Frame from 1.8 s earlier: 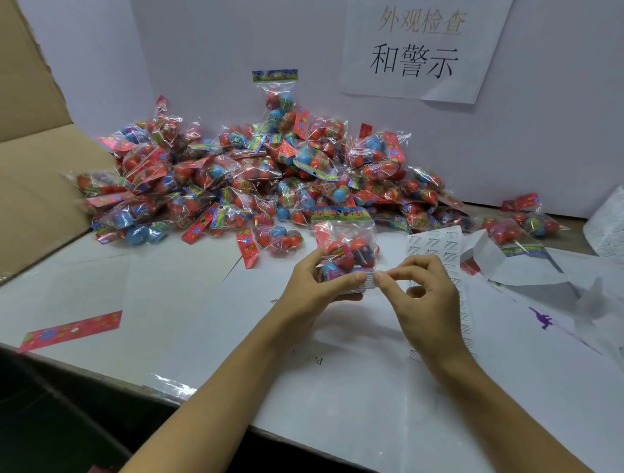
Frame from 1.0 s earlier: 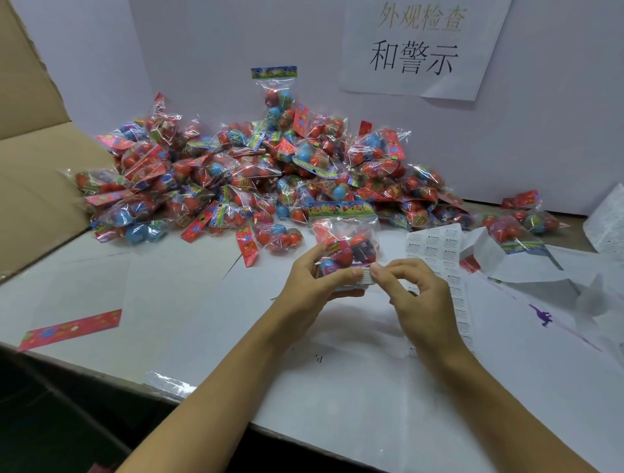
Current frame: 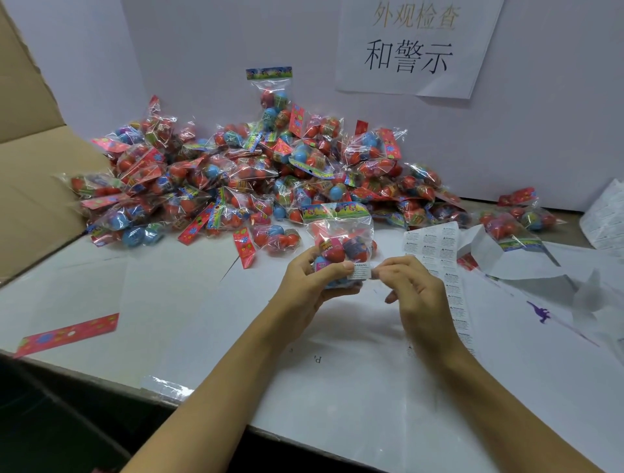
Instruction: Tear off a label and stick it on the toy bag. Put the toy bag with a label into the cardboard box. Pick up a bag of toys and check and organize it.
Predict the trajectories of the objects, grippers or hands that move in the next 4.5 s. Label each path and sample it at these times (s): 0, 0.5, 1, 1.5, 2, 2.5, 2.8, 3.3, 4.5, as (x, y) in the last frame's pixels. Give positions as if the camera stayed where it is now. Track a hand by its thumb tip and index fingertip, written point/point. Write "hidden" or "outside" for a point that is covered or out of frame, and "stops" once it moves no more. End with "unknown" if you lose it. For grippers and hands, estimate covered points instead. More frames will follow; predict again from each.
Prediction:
toy bag with green-blue header: (340, 245) (347, 250) (350, 254) (360, 277) (412, 250) outside outside hidden hidden
red-header bag of red toy eggs: hidden hidden hidden (341, 242) (341, 242) (341, 242) (341, 242) (341, 242) (368, 304)
small white label: (361, 272) (364, 278) (369, 283) (378, 312) hidden hidden hidden hidden hidden
left hand: (353, 263)/(350, 248) (365, 279)/(360, 250) (343, 239)/(356, 247) (338, 247)/(354, 274) (348, 243)/(350, 253) (387, 325)/(392, 313) (382, 324)/(383, 315) (355, 298)/(356, 299) (351, 288)/(359, 269)
right hand: (378, 267)/(370, 277) (374, 267)/(374, 284) (380, 257)/(375, 277) (372, 272)/(373, 269) (419, 250)/(415, 251) outside outside (376, 281)/(377, 284) (377, 277)/(381, 269)

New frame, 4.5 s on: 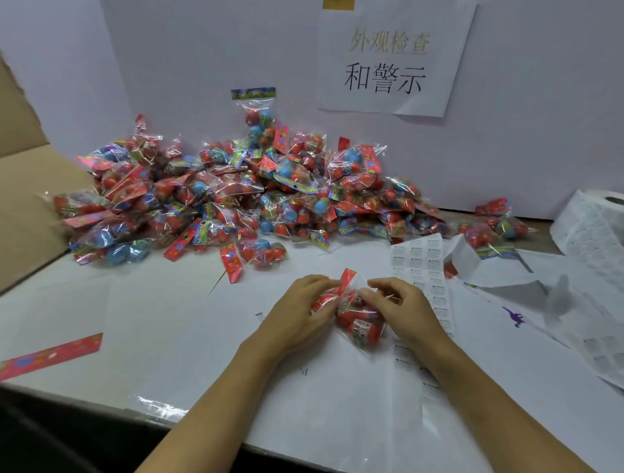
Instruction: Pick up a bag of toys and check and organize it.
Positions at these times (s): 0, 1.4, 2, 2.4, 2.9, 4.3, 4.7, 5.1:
red-header bag of red toy eggs: (354, 314) (351, 310) (349, 313) (346, 298) (346, 298) (350, 260) (348, 262) (331, 266)
left hand: (336, 299)/(343, 280) (357, 296)/(355, 295) (350, 292)/(351, 299) (330, 268)/(345, 277) (335, 274)/(343, 282) (337, 279)/(327, 260) (334, 280)/(322, 263) (339, 279)/(330, 271)
right hand: (360, 288)/(364, 280) (360, 286)/(352, 302) (359, 290)/(353, 301) (365, 277)/(356, 283) (364, 283)/(360, 282) (368, 278)/(364, 265) (368, 280)/(365, 269) (357, 290)/(348, 285)

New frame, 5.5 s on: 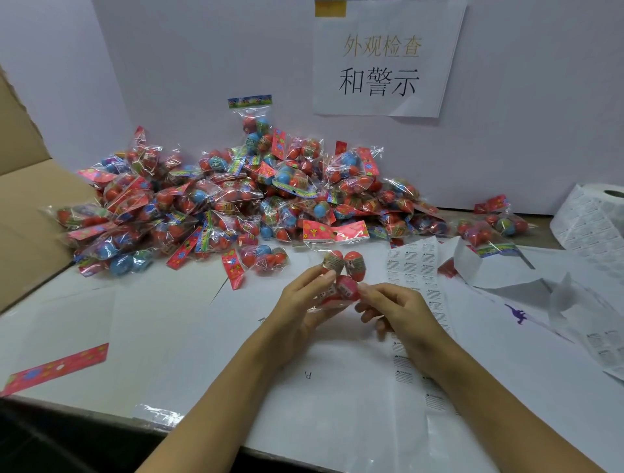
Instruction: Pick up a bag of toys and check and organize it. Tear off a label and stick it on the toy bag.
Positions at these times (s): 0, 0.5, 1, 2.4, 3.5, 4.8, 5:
red-header bag of red toy eggs: (337, 270) (344, 274) (350, 273) (365, 282) (352, 315) (273, 294) (273, 294)
long strip of white labels: (426, 296) (426, 296) (426, 296) (426, 296) (426, 296) (377, 306) (365, 306)
left hand: (339, 270)/(348, 266) (357, 305)/(353, 276) (351, 304)/(354, 290) (344, 293)/(347, 287) (350, 290)/(348, 293) (368, 325)/(353, 302) (341, 307)/(331, 310)
right hand: (359, 284)/(352, 295) (350, 299)/(360, 317) (357, 302)/(359, 315) (378, 272)/(365, 287) (361, 292)/(357, 301) (376, 291)/(373, 287) (367, 328)/(358, 299)

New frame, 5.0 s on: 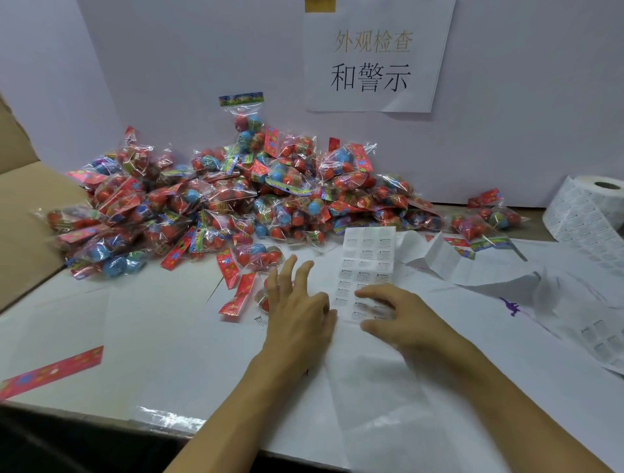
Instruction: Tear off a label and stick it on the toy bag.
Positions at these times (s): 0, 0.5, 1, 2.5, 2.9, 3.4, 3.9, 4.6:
red-header bag of red toy eggs: (253, 297) (253, 297) (253, 297) (253, 297) (253, 297) (253, 297) (253, 297) (345, 299)
long strip of white labels: (361, 302) (364, 305) (358, 311) (360, 321) (368, 311) (372, 331) stops
small white label: hidden hidden hidden (351, 302) (378, 291) (354, 293) (357, 286) (393, 247)
left hand: (338, 304)/(327, 307) (351, 302)/(337, 281) (351, 307)/(339, 302) (351, 312)/(338, 277) (348, 309)/(347, 284) (356, 292)/(360, 300) (361, 302)/(349, 301) (348, 311)/(349, 276)
right hand: (363, 324)/(355, 295) (370, 285)/(376, 259) (360, 293)/(362, 289) (354, 309)/(357, 315) (382, 282)/(379, 287) (352, 296)/(354, 299) (359, 286)/(360, 291) (357, 285)/(390, 244)

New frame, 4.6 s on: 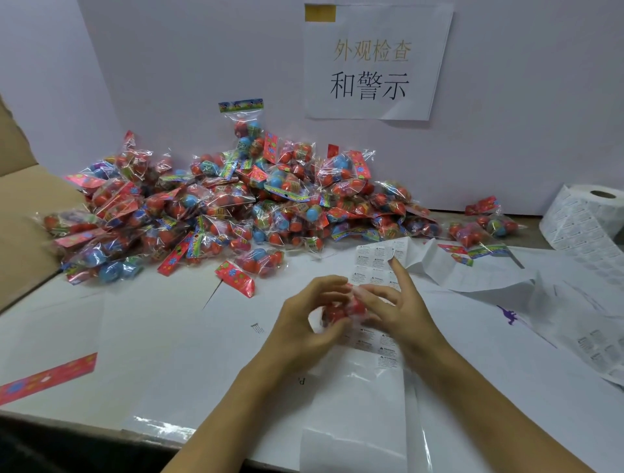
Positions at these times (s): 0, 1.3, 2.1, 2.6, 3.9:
red-header bag of red toy eggs: (341, 308) (336, 314) (348, 291) (324, 275) (325, 278)
small white label: (390, 255) (378, 257) (399, 249) (379, 273) (342, 301)
left hand: (345, 319)/(346, 283) (335, 303)/(331, 299) (359, 323)/(346, 300) (338, 305)/(326, 284) (340, 307)/(325, 288)
right hand: (354, 293)/(388, 251) (349, 300)/(380, 254) (372, 280)/(395, 253) (377, 274)/(372, 279) (357, 286)/(364, 277)

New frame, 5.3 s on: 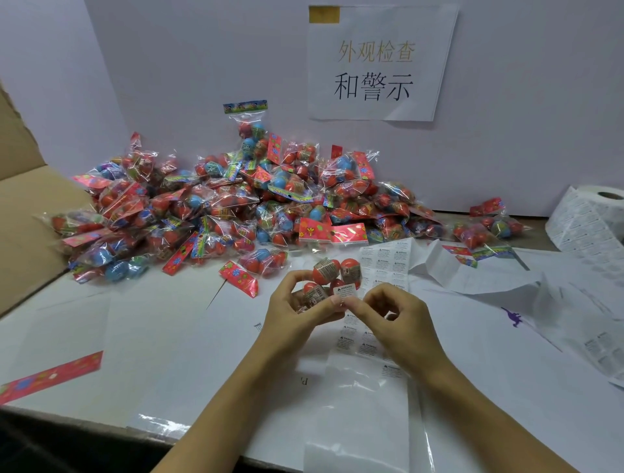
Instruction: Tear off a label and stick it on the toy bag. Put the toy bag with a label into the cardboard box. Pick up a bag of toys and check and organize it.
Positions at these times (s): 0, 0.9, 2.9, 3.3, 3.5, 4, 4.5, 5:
red-header bag of red toy eggs: (330, 274) (331, 272) outside hidden hidden hidden hidden hidden
red-header bag of red and blue toy eggs: (255, 266) (255, 266) (255, 266) (255, 266) (255, 266) (255, 266) (271, 271) (351, 312)
left hand: (346, 296)/(326, 274) (342, 298)/(330, 275) (393, 386)/(397, 354) (381, 353)/(375, 348) (335, 314)/(333, 316) (298, 285)/(300, 270) (255, 278)/(259, 255) (332, 290)/(338, 267)
right hand: (346, 299)/(363, 313) (371, 286)/(366, 312) outside (400, 353)/(404, 355) (340, 312)/(343, 319) (344, 299)/(348, 316) (346, 300)/(349, 318) (360, 281)/(354, 287)

